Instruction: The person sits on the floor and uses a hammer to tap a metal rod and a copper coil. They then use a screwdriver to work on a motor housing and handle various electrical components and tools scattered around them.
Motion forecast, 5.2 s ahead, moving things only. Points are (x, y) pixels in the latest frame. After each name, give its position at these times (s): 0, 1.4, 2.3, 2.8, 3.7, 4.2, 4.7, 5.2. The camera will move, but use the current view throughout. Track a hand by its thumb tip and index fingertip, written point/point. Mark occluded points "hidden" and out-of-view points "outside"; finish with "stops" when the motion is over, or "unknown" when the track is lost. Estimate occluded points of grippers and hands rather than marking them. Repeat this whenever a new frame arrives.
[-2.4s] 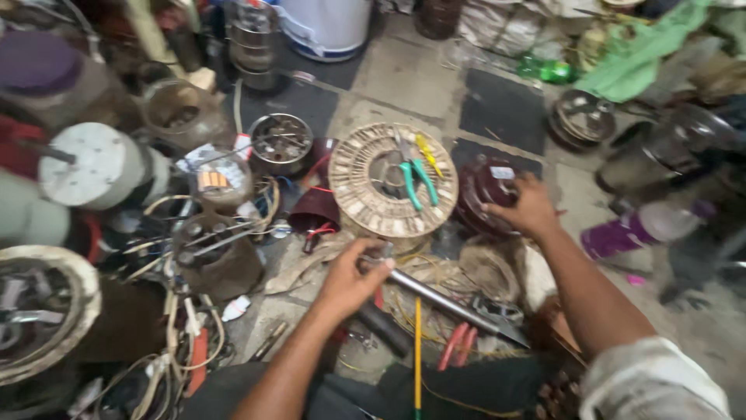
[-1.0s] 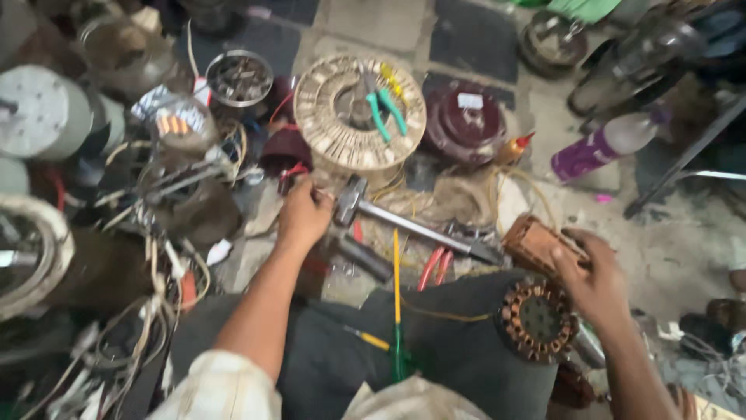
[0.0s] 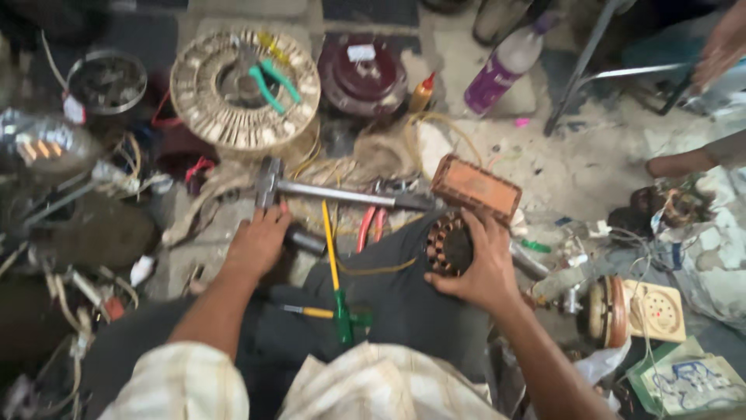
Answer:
round copper coil stator: (452, 245) (440, 39) stops
steel hammer: (332, 194) (332, 194) (332, 194) (332, 194) (332, 194) (317, 211) (324, 222) (329, 223)
long yellow screwdriver with green handle: (333, 268) (333, 268) (332, 284) (340, 288) (375, 169) (377, 180) stops
short dark metal pipe: (303, 240) (303, 240) (303, 240) (303, 240) (303, 240) (305, 239) (321, 237) (328, 239)
dirty brown rag: (216, 196) (216, 196) (216, 196) (216, 196) (187, 218) (199, 228) (257, 272) (232, 235)
left hand: (278, 238)/(286, 214) (283, 248)/(287, 215) (363, 360)/(362, 329) (361, 357)/(369, 349) (225, 209)/(229, 192) (254, 234)/(245, 214) (284, 258)/(275, 248) (215, 145)/(235, 161)
right hand: (431, 278)/(467, 210) outside (576, 235)/(583, 224) (421, 258)/(419, 236) (383, 180)/(381, 154) (286, 250)/(282, 186) (329, 252)/(314, 214) (342, 253)/(319, 220)

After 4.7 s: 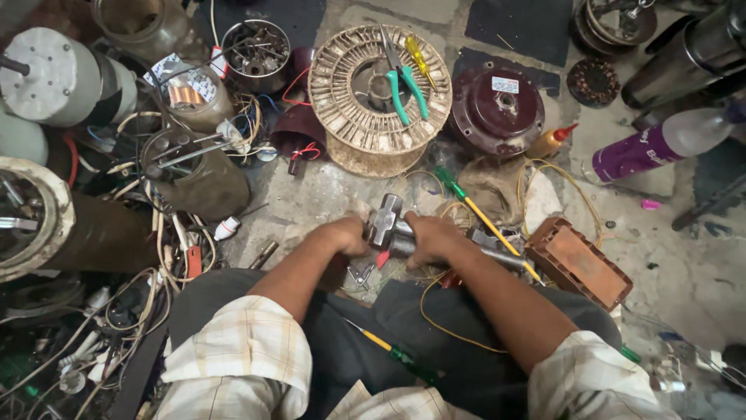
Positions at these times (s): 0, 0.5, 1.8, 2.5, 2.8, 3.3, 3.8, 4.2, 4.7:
green-handled pliers: (402, 84) (402, 84) (405, 112) (460, 206) (463, 201) (489, 226) stops
small yellow-handled screwdriver: (417, 57) (417, 57) (420, 89) (451, 139) (470, 170) (516, 244) stops
cream plastic spool: (380, 93) (393, 89) (376, 133) (390, 121) (408, 164) stops
dirty brown rag: (340, 259) (339, 232) stops
left hand: (365, 254)/(359, 240) (348, 131)/(357, 150) (351, 175)/(350, 184) (325, 155)/(320, 170) (327, 160)/(307, 163) (333, 195)/(324, 190) (334, 194)/(327, 185) (329, 199)/(331, 185) (343, 207)/(349, 194)
right hand: (412, 266)/(409, 224) (426, 273)/(413, 232) (402, 134)/(420, 100) (446, 201)/(458, 201) (453, 205)/(474, 201) outside outside outside outside

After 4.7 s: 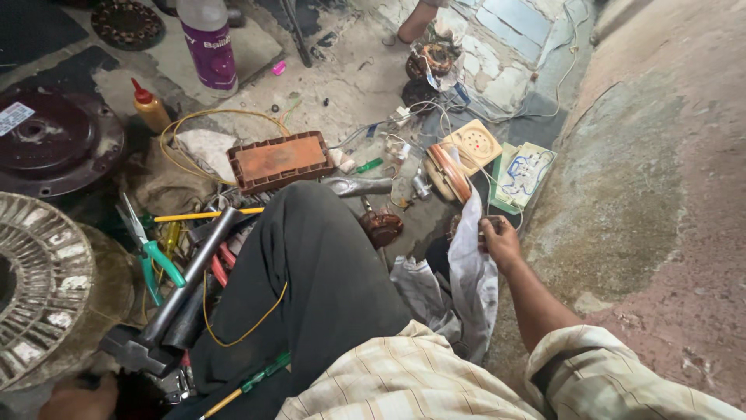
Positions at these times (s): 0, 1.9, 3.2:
crumpled white plastic bag: (470, 266) hidden (361, 114)
left hand: (126, 384)/(115, 368) (145, 255)/(133, 249) outside
right hand: (482, 219)/(481, 220) (418, 49)/(439, 17) (373, 184)/(378, 151)

